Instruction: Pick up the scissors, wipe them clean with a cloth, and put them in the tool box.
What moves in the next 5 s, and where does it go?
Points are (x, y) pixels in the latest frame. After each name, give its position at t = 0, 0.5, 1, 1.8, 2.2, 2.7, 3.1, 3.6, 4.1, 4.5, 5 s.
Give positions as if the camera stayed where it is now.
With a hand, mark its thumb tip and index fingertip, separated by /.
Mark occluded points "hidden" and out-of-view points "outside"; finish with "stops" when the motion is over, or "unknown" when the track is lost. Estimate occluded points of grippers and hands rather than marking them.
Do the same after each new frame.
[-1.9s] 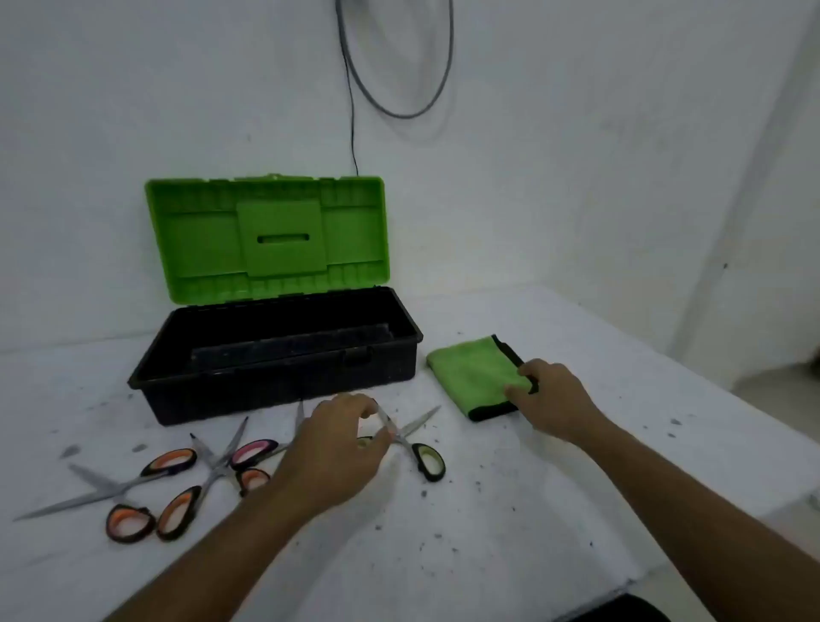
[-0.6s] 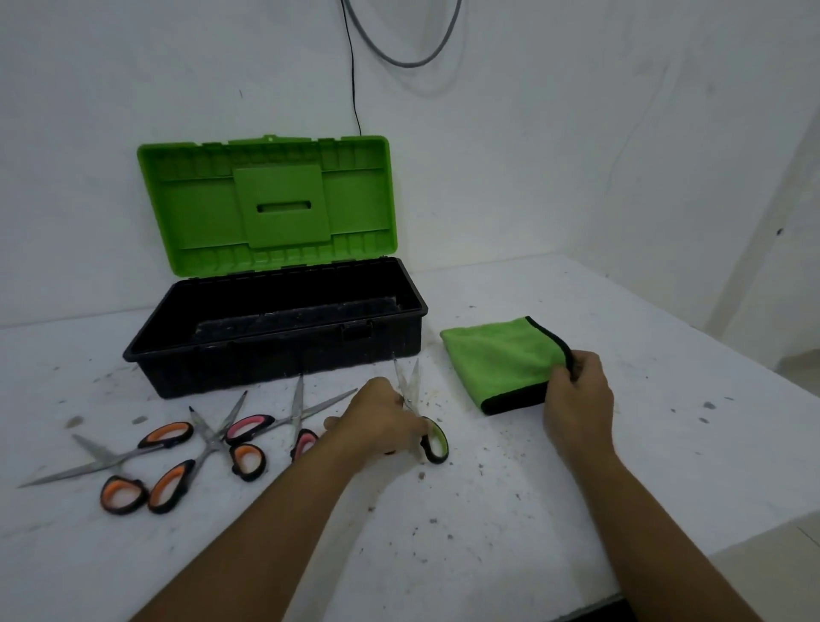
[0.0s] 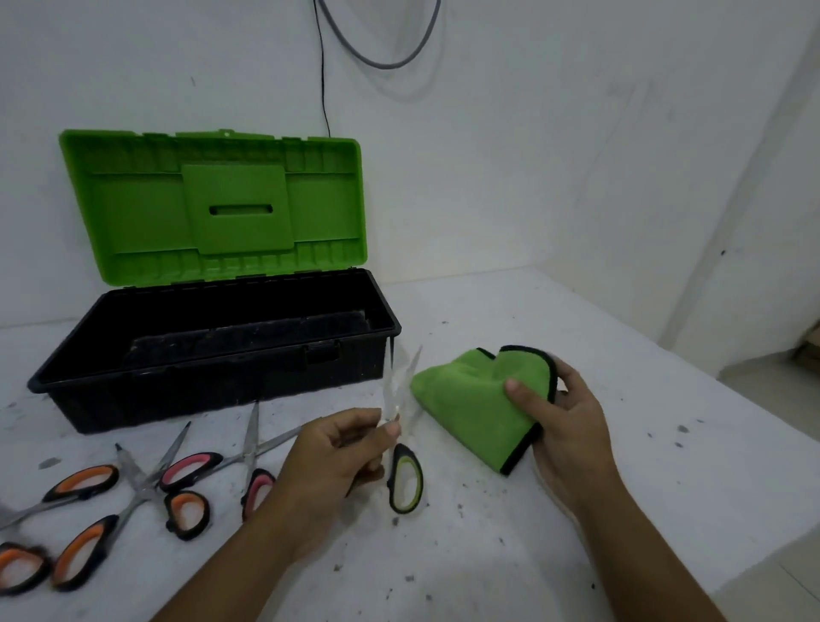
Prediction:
green and black handled scissors: (396, 430) (370, 421) (355, 419) (369, 421) (359, 453) (342, 450) (346, 446) (364, 449) (365, 445) (362, 446) (344, 440)
green cloth with black trim: (487, 403) (488, 394) (529, 363) (481, 403) (446, 432) (444, 442) (436, 441) (433, 442) (422, 447) (420, 451) (445, 442)
left hand: (396, 429)/(398, 421) (371, 421)/(378, 413) (359, 418)/(370, 408) (370, 413)/(375, 409) (359, 447)/(365, 438) (346, 442)/(357, 439) (348, 447)/(361, 440) (360, 460)/(358, 455) (352, 449)/(358, 451) (352, 449)/(359, 450) (333, 432)/(344, 436)
right hand: (512, 385)/(521, 355) (512, 367)/(508, 356) (543, 288)/(567, 259) (472, 367)/(484, 376) (371, 445)/(380, 461) (403, 410)/(390, 405) (414, 394)/(374, 436) (365, 453)/(364, 436) (366, 457)/(364, 455) (380, 452)/(372, 450) (404, 429)/(413, 428)

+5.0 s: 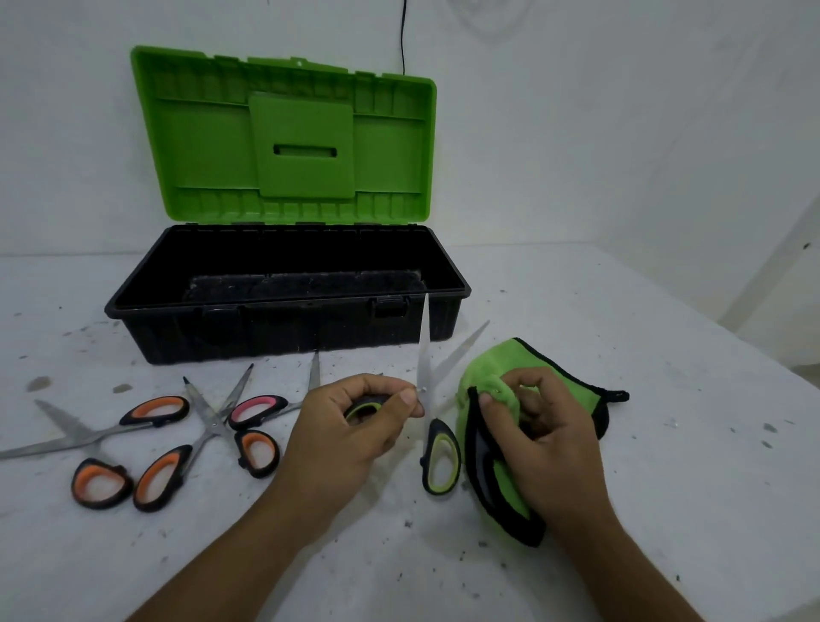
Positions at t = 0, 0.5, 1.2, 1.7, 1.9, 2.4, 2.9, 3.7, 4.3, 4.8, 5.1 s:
green and black handled scissors: (424, 403) (422, 410) (418, 410) (414, 414) (411, 411) (409, 419) (411, 419) (423, 408) (418, 409) (415, 414) (411, 418)
green cloth with black trim: (528, 417) (518, 411) (499, 412) (512, 407) (509, 400) (505, 406) (510, 413) (523, 414) (523, 415) (521, 419) (534, 413)
left hand: (409, 393)/(421, 398) (410, 399)/(420, 402) (425, 442)/(420, 396) (422, 450)/(405, 408) (423, 447)/(402, 407) (424, 458)/(406, 417) (432, 456)/(403, 418) (432, 448)/(405, 410) (432, 447)/(406, 427) (432, 452)/(401, 434) (433, 454)/(391, 441)
right hand: (481, 399)/(493, 399) (444, 425)/(441, 379) (449, 424)/(437, 382) (459, 424)/(440, 380) (445, 423)/(429, 382) (434, 438)/(417, 406) (440, 429)/(426, 397) (466, 421)/(441, 399) (476, 405)/(454, 379) (462, 420)/(442, 385) (474, 406)/(458, 372)

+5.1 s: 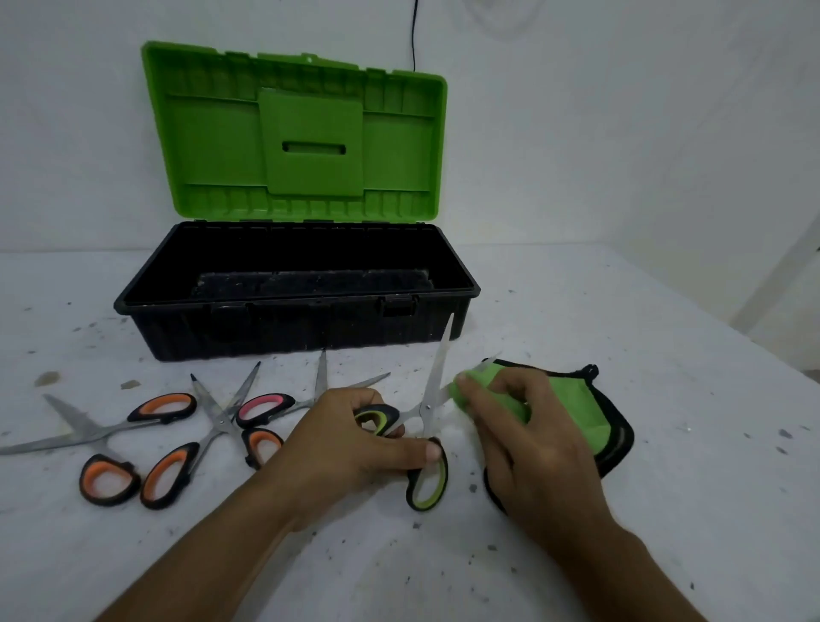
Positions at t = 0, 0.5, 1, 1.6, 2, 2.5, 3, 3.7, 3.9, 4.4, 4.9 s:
green and black handled scissors: (423, 417) (426, 420) (432, 419) (433, 421) (434, 425) (446, 422) (436, 419) (433, 415) (432, 416) (430, 418) (429, 491)
green cloth with black trim: (548, 414) (557, 415) (568, 419) (549, 417) (546, 420) (560, 426) (551, 416) (542, 413) (537, 414) (538, 400) (541, 413)
left hand: (445, 454)/(402, 440) (446, 456)/(398, 443) (450, 465)/(404, 447) (439, 468)/(396, 444) (443, 470)/(391, 443) (456, 460)/(408, 446) (439, 437)/(403, 437) (427, 441)/(446, 431) (431, 441)/(446, 433) (413, 414)/(427, 411) (421, 481)/(429, 485)
right hand: (486, 405)/(470, 371) (488, 402)/(473, 371) (513, 384)/(505, 353) (480, 414)/(463, 387) (470, 422)/(454, 396) (526, 382)/(528, 347) (479, 420)/(453, 397) (465, 422)/(439, 396) (458, 436)/(427, 405) (541, 372)/(531, 345) (476, 451)/(444, 440)

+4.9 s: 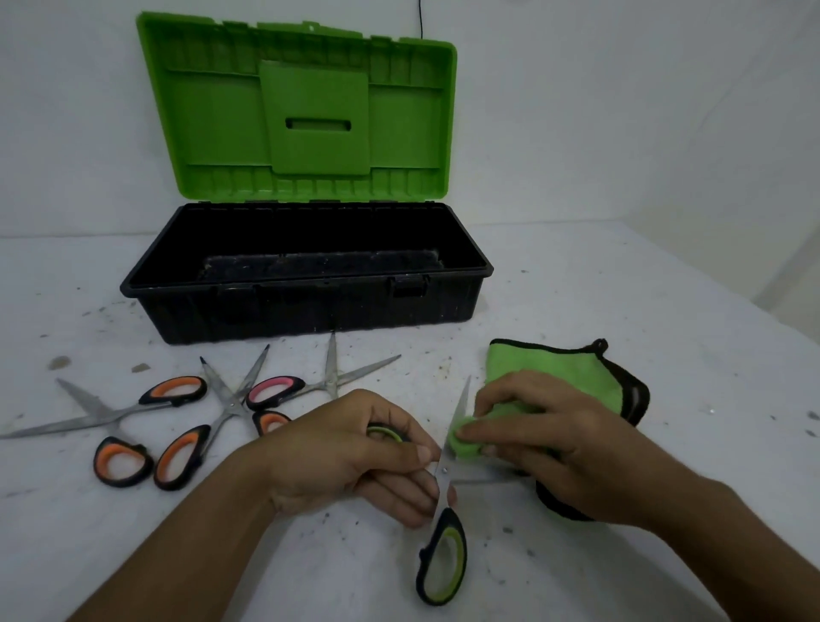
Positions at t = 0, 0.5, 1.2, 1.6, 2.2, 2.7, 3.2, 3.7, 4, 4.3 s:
green and black handled scissors: (442, 477) (449, 486) (451, 490) (451, 468) (448, 468) (441, 381) (425, 353) (430, 360) stops
green cloth with black trim: (557, 398) (566, 399) (563, 392) (545, 393) (535, 384) (546, 394) (554, 390) (547, 405) stops
left hand: (434, 467)/(442, 471) (436, 472)/(446, 474) (438, 473)/(450, 480) (439, 454)/(453, 457) (436, 456)/(453, 455) (417, 376)/(440, 366) (434, 379)/(436, 326) (456, 416)/(446, 344) (438, 381)/(377, 306) (431, 384)/(404, 316)
right hand: (489, 436)/(456, 425) (505, 436)/(469, 424) (519, 413)/(483, 399) (514, 401)/(495, 385) (510, 382)/(499, 355) (545, 363)/(543, 333) (571, 350)/(560, 327) (506, 390)/(512, 368) (511, 388)/(513, 364) (514, 387)/(517, 361)

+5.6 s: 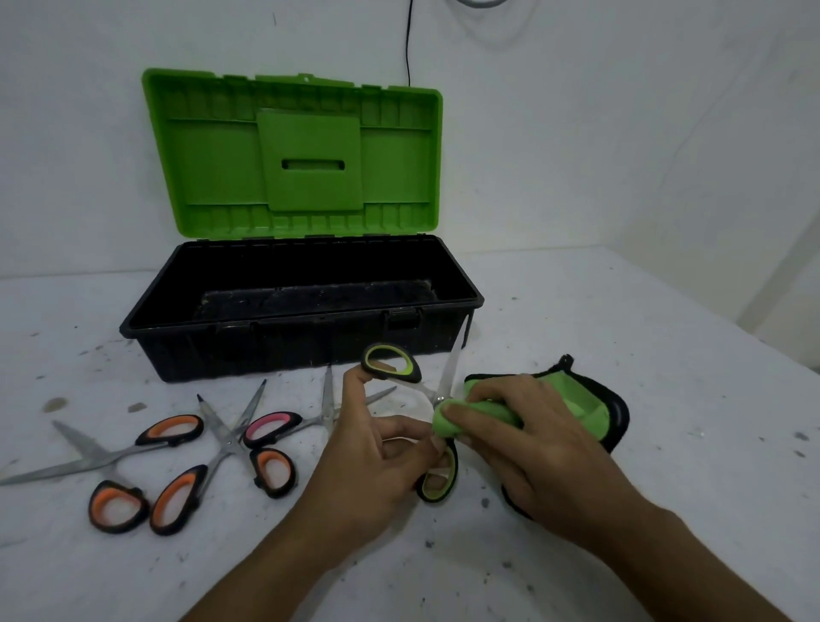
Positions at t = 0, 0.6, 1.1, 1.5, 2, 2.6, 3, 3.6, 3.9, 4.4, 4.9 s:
green and black handled scissors: (434, 404) (439, 412) (454, 423) (463, 431) (453, 436) (470, 433) (459, 417) (439, 396) (440, 389) (432, 389) (432, 385)
green cloth with black trim: (548, 417) (537, 417) (557, 399) (555, 384) (554, 413) (558, 409) (577, 395) (580, 452) (565, 441) (575, 434) (576, 452)
left hand: (444, 438)/(403, 369) (447, 449)/(404, 366) (451, 465)/(425, 382) (464, 472)/(431, 376) (464, 474)/(439, 379) (467, 469)/(448, 383) (450, 453)/(419, 371) (439, 431)/(394, 357) (440, 426)/(388, 348) (436, 422)/(385, 353) (430, 418)/(386, 349)
right hand: (469, 428)/(454, 399) (471, 386)/(467, 364) (496, 372)/(489, 351) (539, 342)/(533, 318) (466, 426)/(458, 407) (493, 414)/(481, 397) (559, 347)/(547, 326) (503, 409)/(500, 395) (484, 408)/(472, 376) (541, 406)/(538, 383) (551, 380)/(523, 367)

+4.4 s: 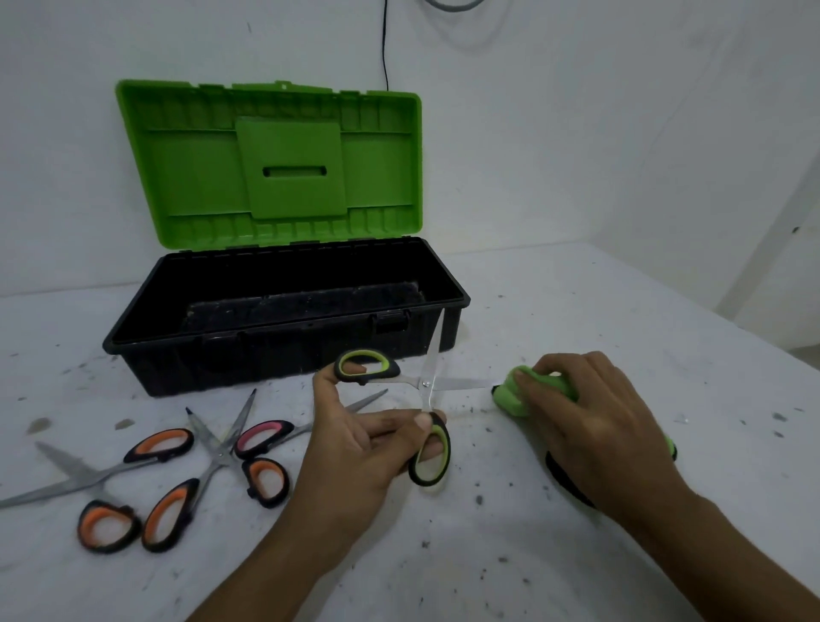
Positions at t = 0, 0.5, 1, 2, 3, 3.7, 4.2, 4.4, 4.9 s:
green and black handled scissors: (422, 389) (421, 384) (437, 399) (460, 423) (452, 427) (457, 433) (463, 441) (468, 449) (432, 400)
green cloth with black trim: (564, 426) (564, 443) (563, 434) (532, 466) (530, 412) (549, 416) (529, 425) (544, 416) (522, 443)
left hand: (427, 421)/(374, 355) (421, 417)/(374, 351) (430, 437)/(399, 359) (455, 469)/(417, 354) (448, 468)/(418, 357) (451, 476)/(418, 352) (461, 483)/(426, 359) (460, 488)/(432, 364) (436, 436)/(377, 332)
right hand: (530, 399)/(526, 377) (538, 374)/(510, 362) (559, 367)/(529, 356) (499, 405)/(473, 405) (524, 350)/(510, 325) (529, 350)/(512, 320) (511, 378)/(504, 337) (527, 351)/(529, 318) (489, 426)/(469, 376)

